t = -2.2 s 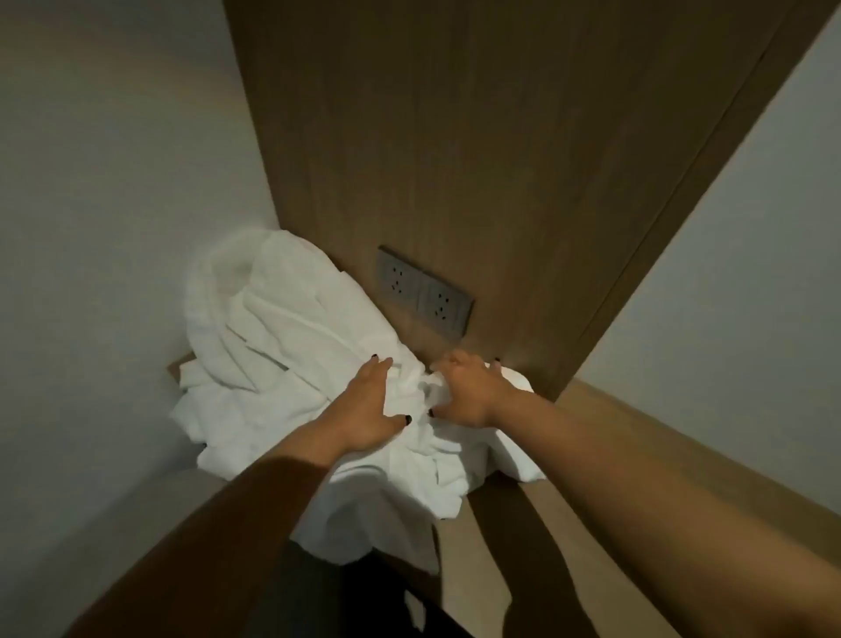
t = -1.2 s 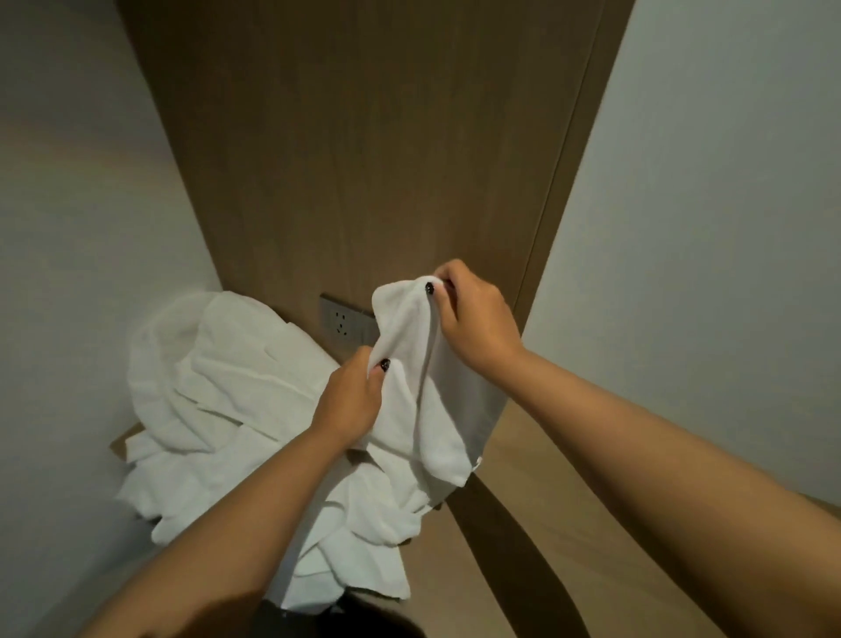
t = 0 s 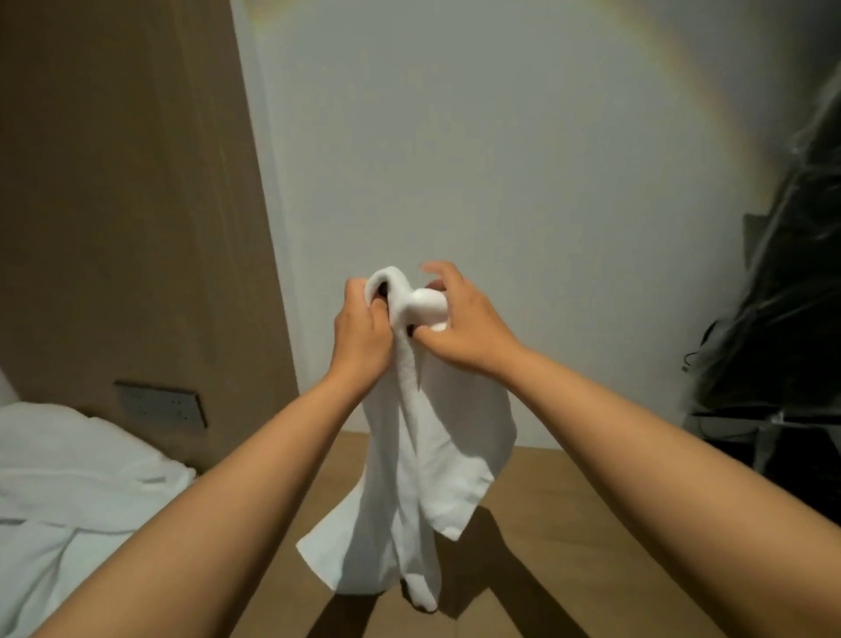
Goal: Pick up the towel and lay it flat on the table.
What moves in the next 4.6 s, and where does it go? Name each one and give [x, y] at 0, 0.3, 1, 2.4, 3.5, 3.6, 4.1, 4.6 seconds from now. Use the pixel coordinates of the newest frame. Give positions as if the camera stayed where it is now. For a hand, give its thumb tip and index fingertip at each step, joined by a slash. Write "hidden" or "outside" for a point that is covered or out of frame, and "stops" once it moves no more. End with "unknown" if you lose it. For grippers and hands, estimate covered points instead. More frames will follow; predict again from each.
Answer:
white hand towel: [414, 447] [464, 448] [486, 519] [532, 637] [540, 592] [546, 586] [515, 560] [499, 571]
left hand: [375, 293]/[380, 289] [455, 309]/[449, 302] [513, 530]/[482, 485] outside outside/[465, 584] [449, 624]/[452, 585] [428, 550]/[438, 547] [374, 561]/[377, 556]
right hand: [415, 327]/[421, 274] [500, 336]/[484, 326] [549, 506]/[519, 460] outside [558, 557]/[541, 538] [565, 536]/[549, 520] [540, 445]/[541, 434] [418, 546]/[424, 516]

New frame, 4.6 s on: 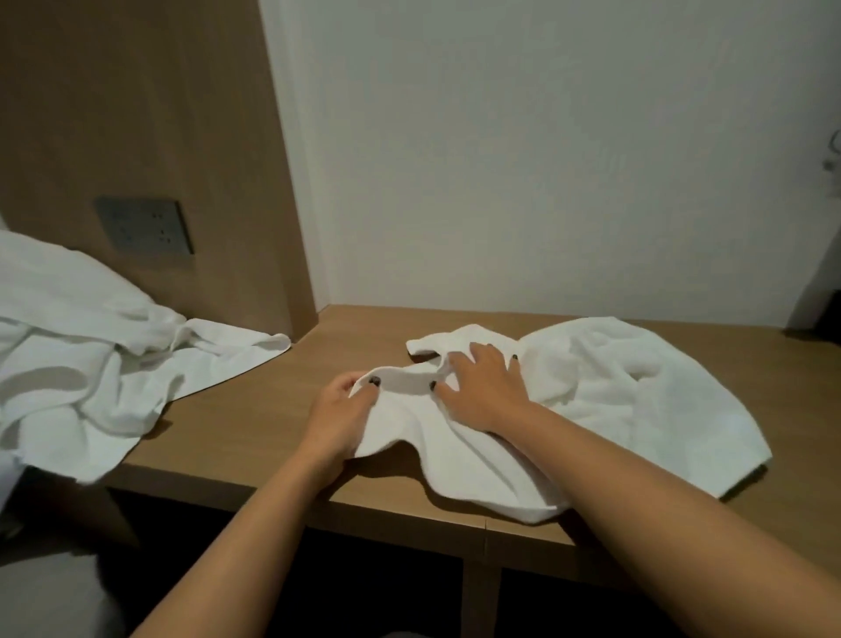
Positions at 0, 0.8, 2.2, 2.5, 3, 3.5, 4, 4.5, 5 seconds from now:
white hand towel: [552, 408] [562, 413] [523, 397] [577, 409] [568, 419] [561, 437] [560, 433] [559, 448] [553, 438]
left hand: [376, 380]/[381, 375] [444, 395]/[426, 367] [519, 439]/[479, 382] [574, 484]/[566, 431] [495, 465]/[520, 439] [645, 415]/[617, 387] [631, 416]/[602, 357] [603, 427]/[597, 407] [604, 419]/[597, 388]
right hand: [437, 381]/[448, 357] [462, 411]/[465, 375] [813, 387]/[776, 364] [710, 431]/[680, 393] [642, 504]/[610, 454] [730, 401]/[721, 384] [731, 402]/[728, 393] [681, 401]/[689, 377] [716, 397]/[692, 393]

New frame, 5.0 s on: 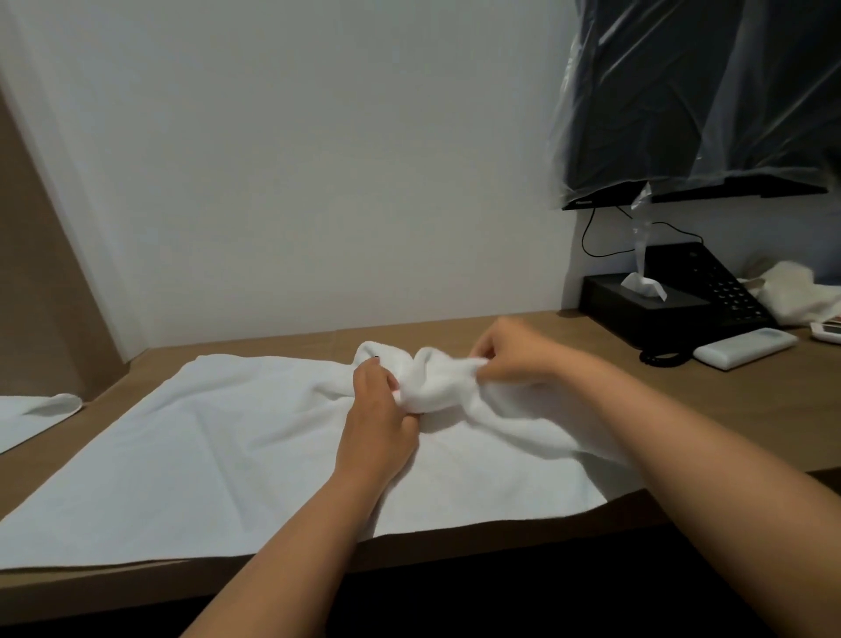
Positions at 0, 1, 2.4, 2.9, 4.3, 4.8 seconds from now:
white hand towel: [361, 441] [360, 437] [358, 468] [373, 473] [335, 434] [344, 424]
left hand: [405, 413]/[394, 386] [428, 409]/[409, 384] [330, 415]/[297, 383] [293, 397]/[293, 383] [321, 401]/[305, 381] [282, 427]/[258, 400]
right hand: [482, 375]/[468, 375] [514, 315]/[508, 303] [383, 385]/[399, 395] [375, 385]/[384, 389] [342, 389]/[348, 379] [395, 416]/[405, 385]

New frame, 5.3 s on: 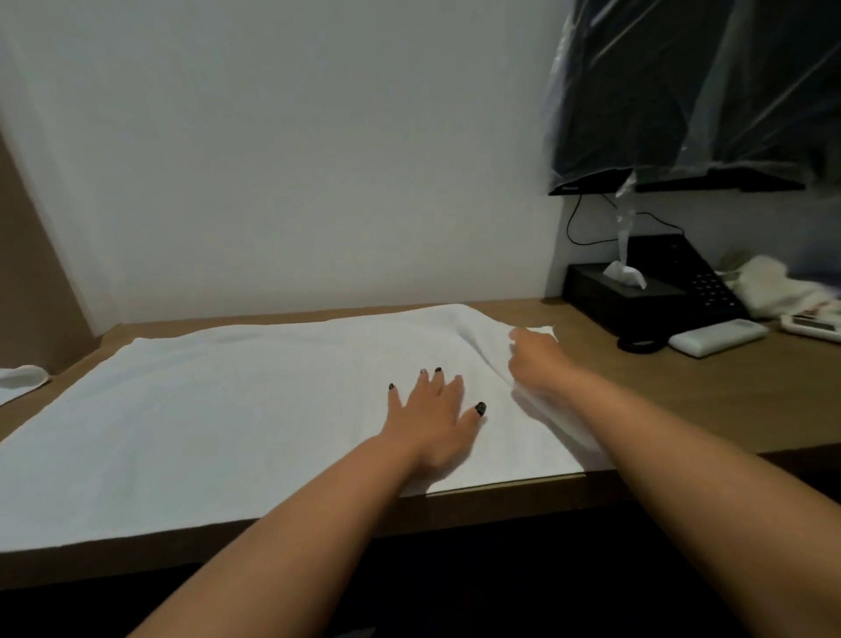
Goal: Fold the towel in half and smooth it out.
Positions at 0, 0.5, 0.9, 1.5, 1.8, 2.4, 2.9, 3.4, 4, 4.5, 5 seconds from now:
white hand towel: [309, 414] [323, 398] [318, 402] [329, 396] [325, 405] [323, 425] [249, 428] [238, 438] [313, 443] [326, 477] [337, 484]
left hand: [481, 405]/[459, 373] [398, 407]/[394, 373] [589, 497]/[597, 425] [481, 371]/[501, 363] [490, 355]/[499, 330] [359, 331]/[354, 356] [20, 390]/[41, 425] [59, 435]/[18, 438] [139, 403]/[140, 409] [181, 398]/[181, 418] [159, 398]/[152, 423]
right hand: [521, 359]/[510, 347] [541, 357]/[546, 333] [563, 341]/[578, 335] [561, 333]/[552, 324] [593, 290]/[591, 276] [501, 234]/[493, 224] [288, 264]/[263, 241] [266, 363]/[288, 324] [347, 391]/[381, 360] [388, 401]/[417, 406] [419, 357]/[425, 356]

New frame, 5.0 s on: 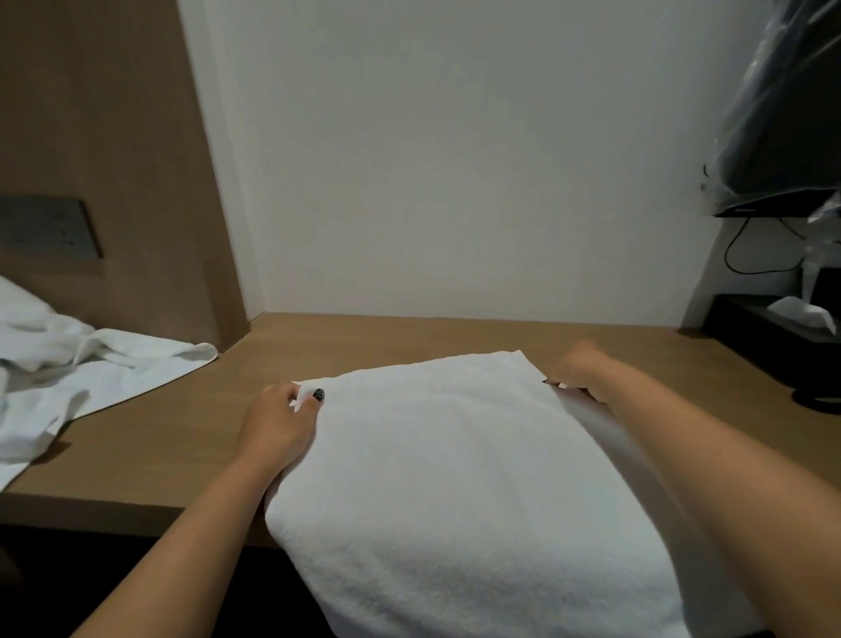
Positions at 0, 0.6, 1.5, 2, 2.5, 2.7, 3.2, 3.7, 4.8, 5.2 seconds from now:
white hand towel: [467, 500] [470, 478] [453, 470] [481, 475] [510, 461] [546, 470] [600, 469] [613, 469] [573, 501] [503, 479]
left hand: [313, 388]/[308, 412] [309, 387]/[307, 407] [333, 385]/[324, 391] [328, 365]/[324, 376] [310, 282]/[315, 283] [330, 255]/[336, 254] [305, 187]/[310, 188] [284, 150]/[302, 163] [333, 257]/[340, 245] [346, 343]/[367, 338]
right hand: [551, 381]/[560, 381] [502, 336]/[512, 335] [491, 350]/[496, 350] [554, 321]/[560, 333] [662, 245]/[662, 248] [711, 223]/[703, 224] [810, 171]/[795, 161] [838, 150]/[840, 122] [755, 254]/[753, 244] [599, 362]/[610, 347]

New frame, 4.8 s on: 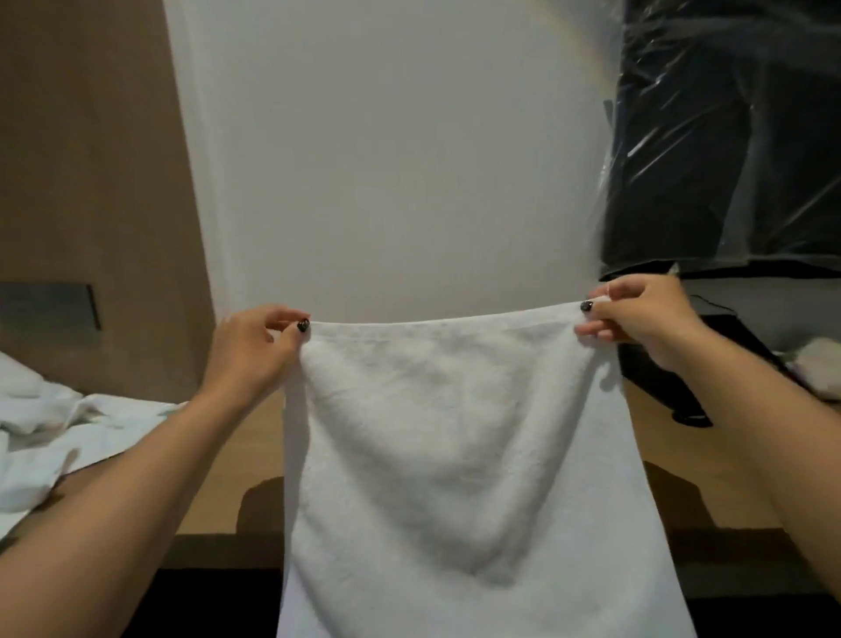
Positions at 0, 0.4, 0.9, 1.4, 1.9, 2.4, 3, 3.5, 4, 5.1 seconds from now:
white hand towel: [467, 480] [445, 498] [457, 501] [456, 499] [446, 491] [449, 487] [438, 453] stops
left hand: [302, 323]/[307, 315] [314, 393]/[331, 387] [345, 413]/[339, 402] [364, 416]/[343, 412] [393, 407]/[389, 405] [414, 449]/[404, 422] [416, 417]/[404, 397] [401, 405]/[382, 400] [413, 460]/[406, 434] [398, 460]/[394, 466]
right hand: [587, 311]/[587, 303] [521, 398]/[527, 384] [519, 402]/[517, 397] [522, 400]/[520, 394] [484, 397]/[478, 386] [466, 444]/[481, 417] [427, 412]/[434, 393] [457, 400]/[485, 391] [423, 445]/[419, 425] [444, 456]/[443, 438]

